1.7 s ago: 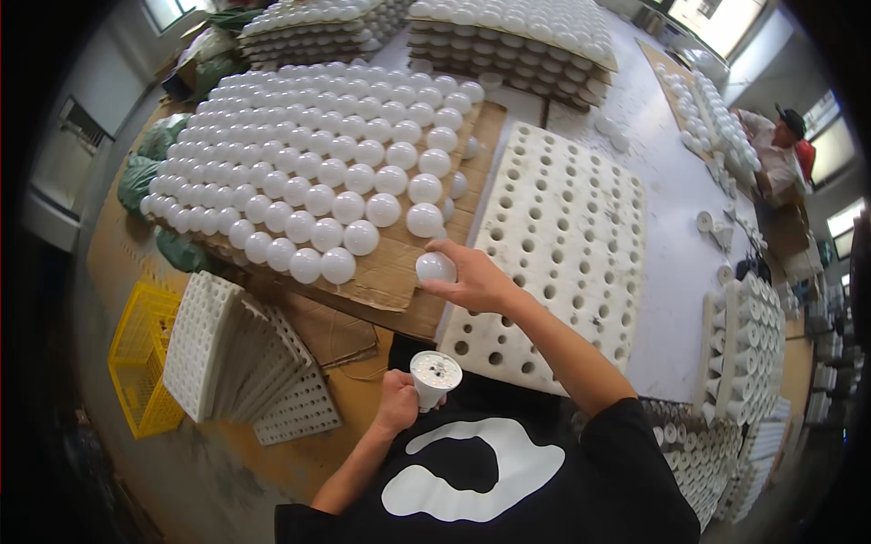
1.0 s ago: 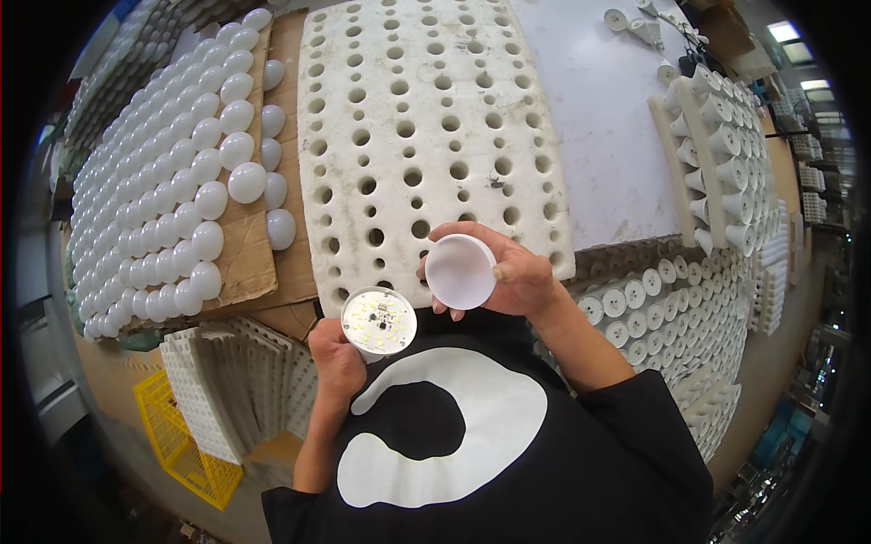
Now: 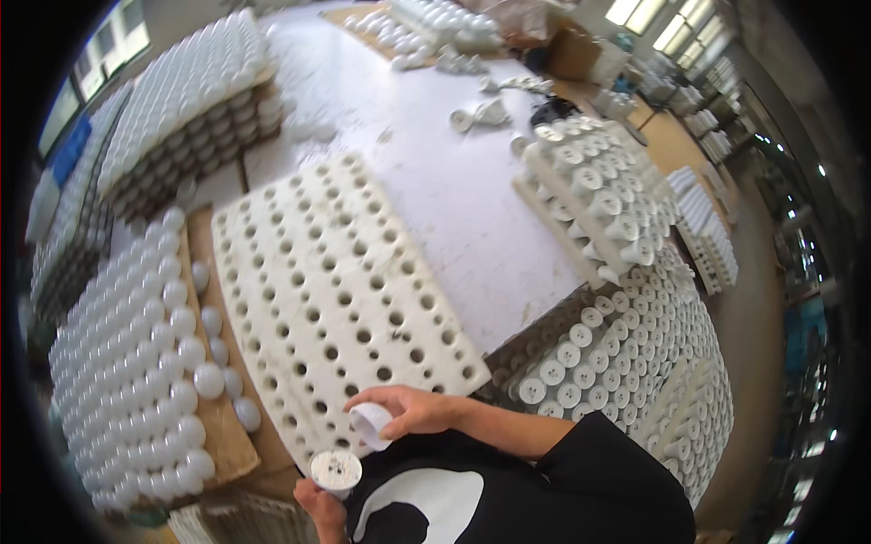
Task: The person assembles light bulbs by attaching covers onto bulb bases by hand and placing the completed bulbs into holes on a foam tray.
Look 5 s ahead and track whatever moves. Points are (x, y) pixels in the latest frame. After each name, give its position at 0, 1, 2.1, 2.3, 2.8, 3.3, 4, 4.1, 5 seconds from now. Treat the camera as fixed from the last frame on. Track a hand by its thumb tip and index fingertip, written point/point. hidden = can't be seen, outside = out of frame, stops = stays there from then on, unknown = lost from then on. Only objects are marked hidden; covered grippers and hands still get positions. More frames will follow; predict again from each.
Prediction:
white LED bulb base: (335, 475) (321, 448) (319, 443) (319, 443) (323, 444) (326, 446) (325, 449) (325, 448) (348, 429)
frosted dome bulb cover: (370, 424) (370, 387) (367, 387) (367, 388) (368, 387) (369, 388) (367, 389) (368, 389) (399, 387)
left hand: (329, 483)/(332, 473) (315, 457)/(330, 446) unknown
right hand: (386, 438)/(346, 408) (374, 388)/(347, 371) (372, 393)/(346, 373) (372, 392)/(346, 372) (373, 394)/(347, 374) (371, 391)/(349, 375) (370, 391)/(348, 376) (371, 391)/(348, 375) (415, 388)/(377, 356)

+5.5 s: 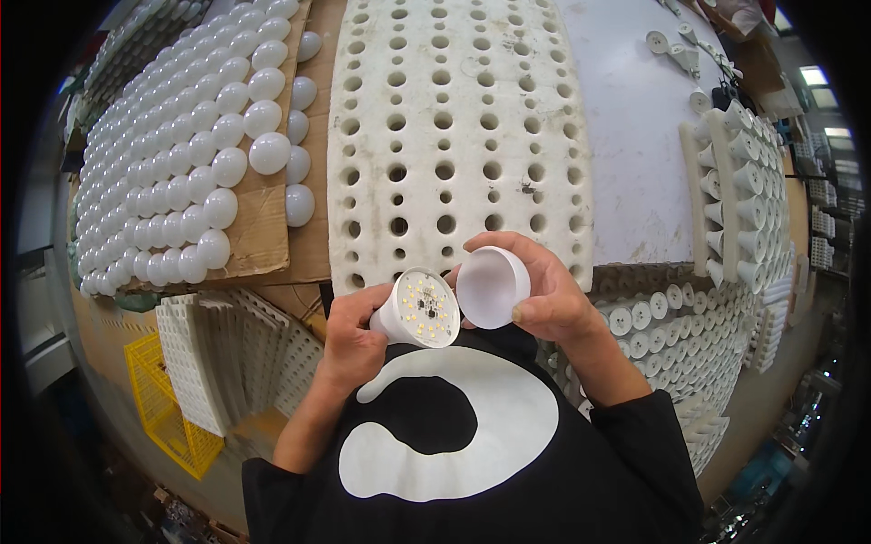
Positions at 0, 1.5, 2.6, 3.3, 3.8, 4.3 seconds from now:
white LED bulb base: (415, 310) (425, 326) (432, 335) (434, 349) (438, 368) (407, 291)
frosted dome bulb cover: (491, 287) (471, 315) (471, 332) (466, 348) (470, 367) (434, 259)
left hand: (386, 324)/(408, 294) (399, 343)/(398, 326) (399, 348)/(405, 338) (399, 339)/(392, 348) (411, 383)/(402, 384) (412, 276)/(424, 289)
right hand: (519, 315)/(470, 242) (469, 362)/(441, 279) (455, 290)/(433, 313) (449, 307)/(436, 329) (448, 316)/(431, 350) (446, 304)/(430, 216)

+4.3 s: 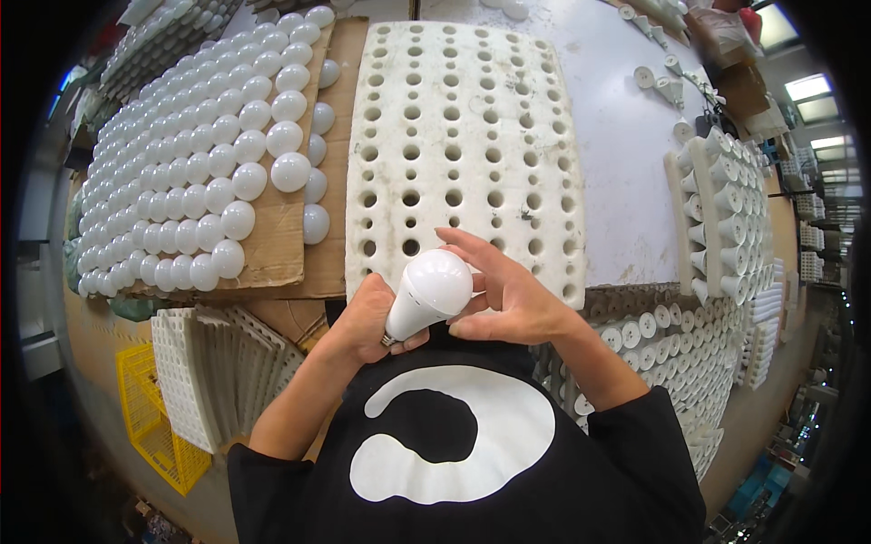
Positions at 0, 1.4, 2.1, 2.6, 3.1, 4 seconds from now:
white LED bulb base: (414, 310) (384, 27) stops
frosted dome bulb cover: (440, 280) (379, 7) stops
white LED bulb base: (683, 132) (683, 132) (683, 132) (683, 132) (664, 119) (356, 337)
left hand: (424, 291)/(435, 303) (413, 255)/(409, 247) (393, 195)/(389, 175) (465, 239)/(457, 235) (465, 240)/(459, 231) (345, 360)/(367, 355)
right hand: (459, 311)/(444, 237) (412, 30)/outside (569, 143)/(573, 146) (658, 119)/(675, 115) (651, 120)/(663, 116) (295, 281)/(259, 233)

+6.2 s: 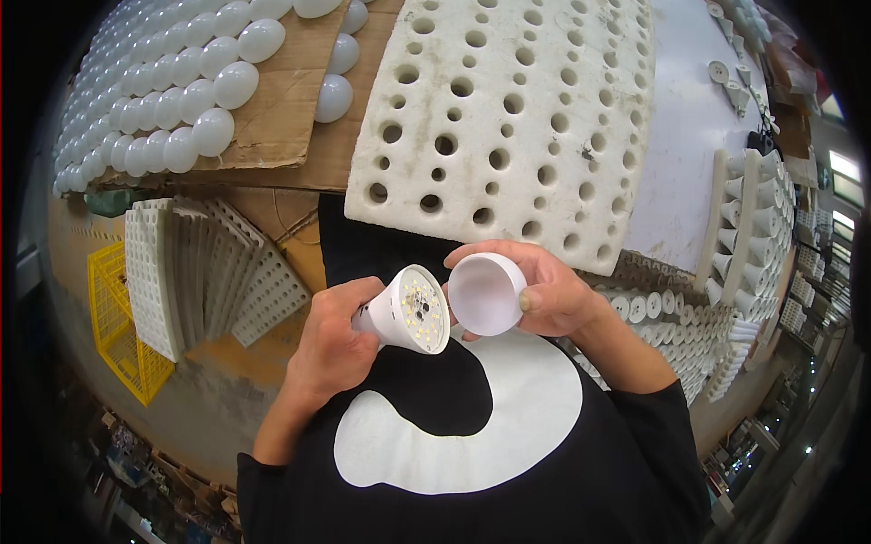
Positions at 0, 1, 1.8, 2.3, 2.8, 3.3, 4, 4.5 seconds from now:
white LED bulb base: (407, 311) (407, 305) (418, 310) (418, 309) (425, 309) (432, 309) (421, 263) (501, 151)
frosted dome bulb cover: (486, 292) (469, 292) (465, 301) (466, 305) (468, 313) (474, 316) (475, 257) (562, 138)
left hand: (369, 327)/(382, 307) (375, 326)/(378, 308) (394, 328)/(388, 312) (397, 327)/(392, 312) (403, 329)/(397, 314) (402, 325)/(399, 318) (387, 281)/(395, 276) (442, 188)/(448, 173)
right hand: (528, 299)/(453, 258) (490, 292)/(442, 268) (452, 322)/(422, 278) (449, 312)/(423, 290) (451, 264)/(426, 288) (463, 260)/(436, 284) (458, 312)/(446, 215) (541, 168)/(569, 100)

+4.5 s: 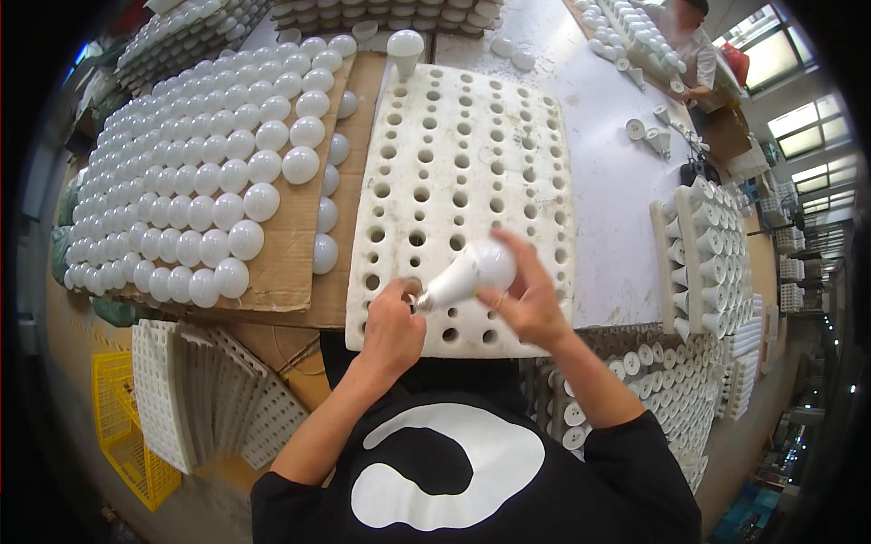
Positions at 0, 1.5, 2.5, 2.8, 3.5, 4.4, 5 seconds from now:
white LED bulb base: (452, 283) (445, 64) (445, 64) (445, 64) (445, 64) (445, 64) hidden
frosted dome bulb cover: (491, 264) (448, 44) (448, 44) (448, 44) (448, 44) (448, 44) hidden
white LED bulb base: (637, 131) (637, 131) (629, 134) (614, 156) (361, 370) (325, 386) (409, 389)
frosted dome bulb cover: (261, 201) (261, 201) (261, 201) (261, 201) (261, 201) (332, 236) (463, 367)
left hand: (416, 317)/(419, 304) (404, 280)/(396, 281) (389, 295)/(389, 263) (393, 282)/(392, 275) (343, 376)/(363, 371) (327, 397)/(345, 389) (389, 402)/(403, 381)
right hand: (479, 290)/(493, 231) (572, 141)/(590, 126) (618, 133)/(629, 128) (597, 162)/(607, 152) (368, 396)/(328, 365) (304, 266)/(288, 225) (487, 371)/(443, 331)

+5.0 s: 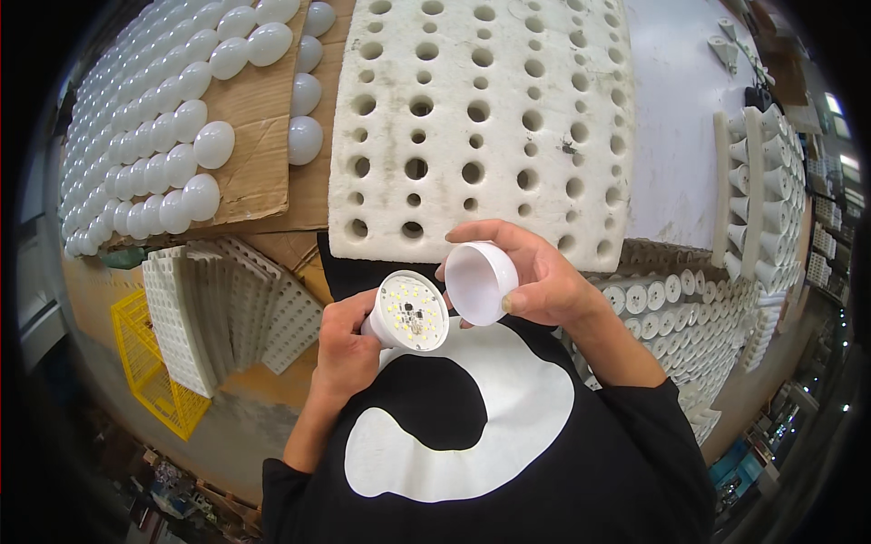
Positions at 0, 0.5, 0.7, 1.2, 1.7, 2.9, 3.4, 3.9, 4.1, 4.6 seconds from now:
white LED bulb base: (407, 313) (397, 316) (387, 317) (388, 320) (395, 326) (423, 355) (424, 363) (431, 365) (407, 346) (408, 305)
frosted dome bulb cover: (480, 282) (464, 289) (453, 291) (447, 298) (441, 312) (462, 355) (468, 359) (475, 358) (454, 318) (452, 277)
left hand: (384, 326)/(401, 300) (370, 336)/(379, 318) (371, 339)/(376, 320) (378, 337)/(380, 321) (388, 340)/(386, 324) (406, 366)/(396, 366) (399, 371)/(393, 366) (402, 361)/(394, 360) (385, 323)/(398, 327) (389, 304)/(399, 302)
right hand: (509, 302)/(453, 236) (485, 324)/(437, 245) (474, 328)/(430, 247) (468, 337)/(428, 255) (454, 355)/(417, 277) (444, 306)/(427, 329) (432, 295)/(419, 334) (438, 294)/(426, 326) (430, 322)/(413, 279) (460, 328)/(431, 233)

